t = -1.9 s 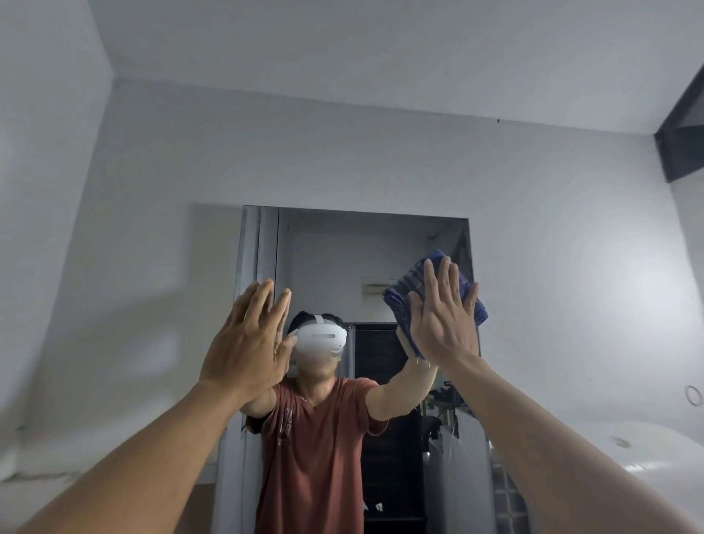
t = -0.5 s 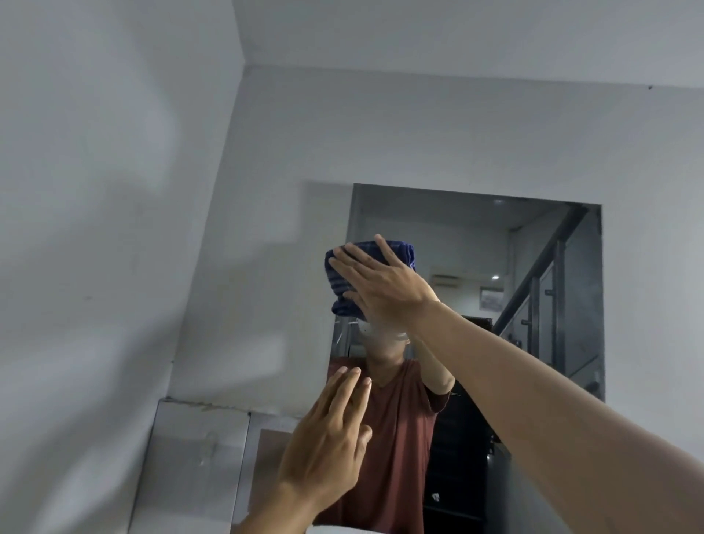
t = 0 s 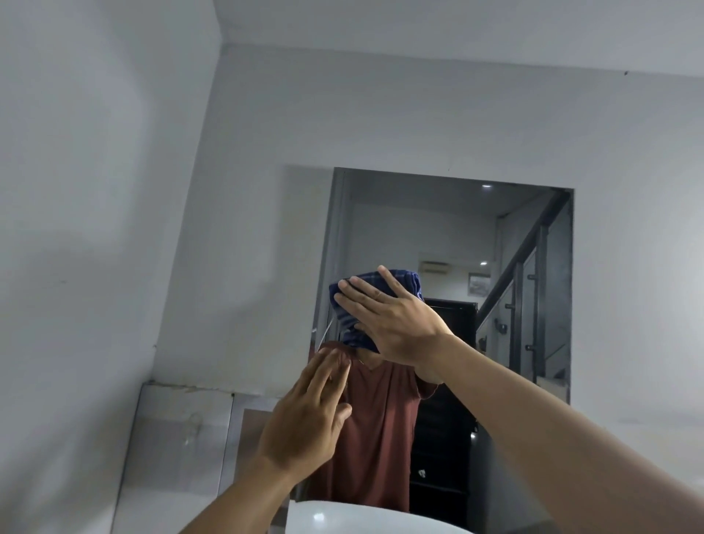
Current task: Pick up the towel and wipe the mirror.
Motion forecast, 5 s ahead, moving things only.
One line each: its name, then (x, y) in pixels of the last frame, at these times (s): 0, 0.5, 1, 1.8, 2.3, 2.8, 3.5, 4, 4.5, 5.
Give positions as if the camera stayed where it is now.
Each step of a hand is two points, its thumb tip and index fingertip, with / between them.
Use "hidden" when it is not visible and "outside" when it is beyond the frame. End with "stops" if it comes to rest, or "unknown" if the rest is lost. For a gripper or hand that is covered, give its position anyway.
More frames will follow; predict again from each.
blue checked towel: (375, 307) (458, 301) (526, 303) (523, 368) (488, 359) (418, 336) (344, 393) (410, 403) (479, 378) (531, 420)
left hand: (349, 406)/(344, 358) (345, 411)/(347, 366) (352, 396)/(348, 363) (343, 413)/(347, 365) (353, 325)/(352, 292) (355, 282)/(365, 246) (351, 276)/(360, 247) (353, 305)/(357, 271) (362, 374)/(364, 317) (358, 376)/(364, 318)
right hand: (359, 323)/(341, 290) (432, 305)/(433, 268) (510, 289)/(523, 258) (506, 361)/(527, 330) (463, 358)/(488, 325) (389, 345)/(399, 305) (324, 412)/(311, 367) (381, 411)/(378, 369) (450, 385)/(462, 342) (511, 412)/(530, 378)

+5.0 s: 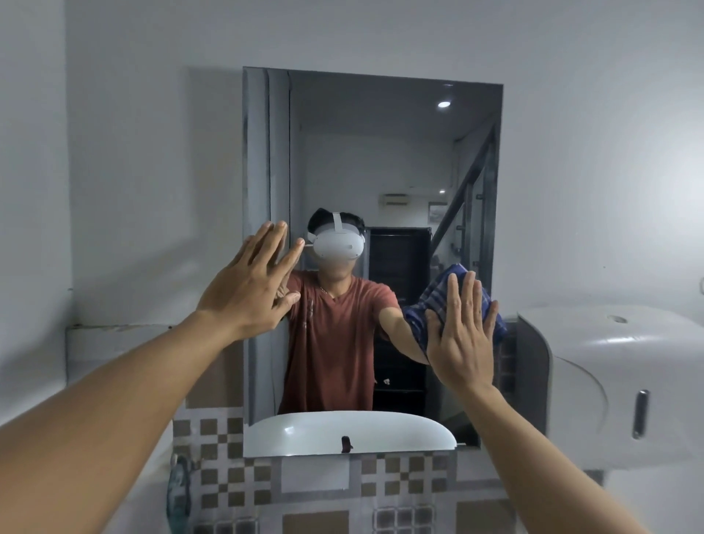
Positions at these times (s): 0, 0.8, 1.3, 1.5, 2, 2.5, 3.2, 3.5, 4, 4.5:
blue checked towel: (455, 314) (350, 339) (283, 341) (276, 364) (353, 362) (436, 328) (415, 388) (356, 377) (305, 396) (416, 393)
left hand: (296, 294)/(296, 237) (287, 255)/(303, 209) (290, 257)/(312, 216) (290, 257)/(313, 216) (288, 299)/(296, 250) (297, 319)/(291, 264) (292, 319)/(289, 266) (284, 311)/(288, 265) stops
right hand: (438, 309)/(457, 278) (323, 347)/(328, 307) (258, 353)/(249, 316) (257, 381)/(239, 345) (327, 374)/(323, 334) (415, 335)/(424, 296) (395, 394)/(409, 356) (330, 385)/(338, 346) (281, 405)/(271, 371) (392, 401)/(398, 361)

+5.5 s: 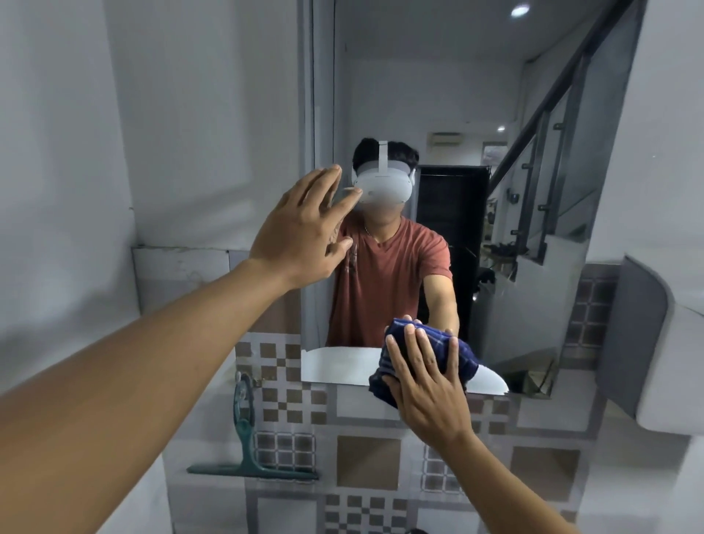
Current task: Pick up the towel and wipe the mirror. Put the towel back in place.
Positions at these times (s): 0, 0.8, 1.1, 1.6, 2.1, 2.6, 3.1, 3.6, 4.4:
blue checked towel: (422, 363) (338, 369) (334, 399) (333, 426) (291, 411) (179, 340) (181, 277) (180, 294) (184, 296)
left hand: (346, 238)/(350, 186) (345, 239)/(350, 187) (347, 239)/(352, 187) (288, 310)/(304, 295) (269, 381)/(274, 383) (174, 296)/(180, 282) (162, 239)/(164, 223) (152, 248)/(174, 243) (170, 274)/(174, 255)
right hand: (396, 373)/(397, 333) (320, 390)/(299, 357) (317, 426)/(297, 403) (331, 385)/(316, 380) (317, 357)/(304, 337) (219, 305)/(186, 261) (217, 261)/(200, 228) (208, 287)/(195, 257) (214, 280)/(189, 255)

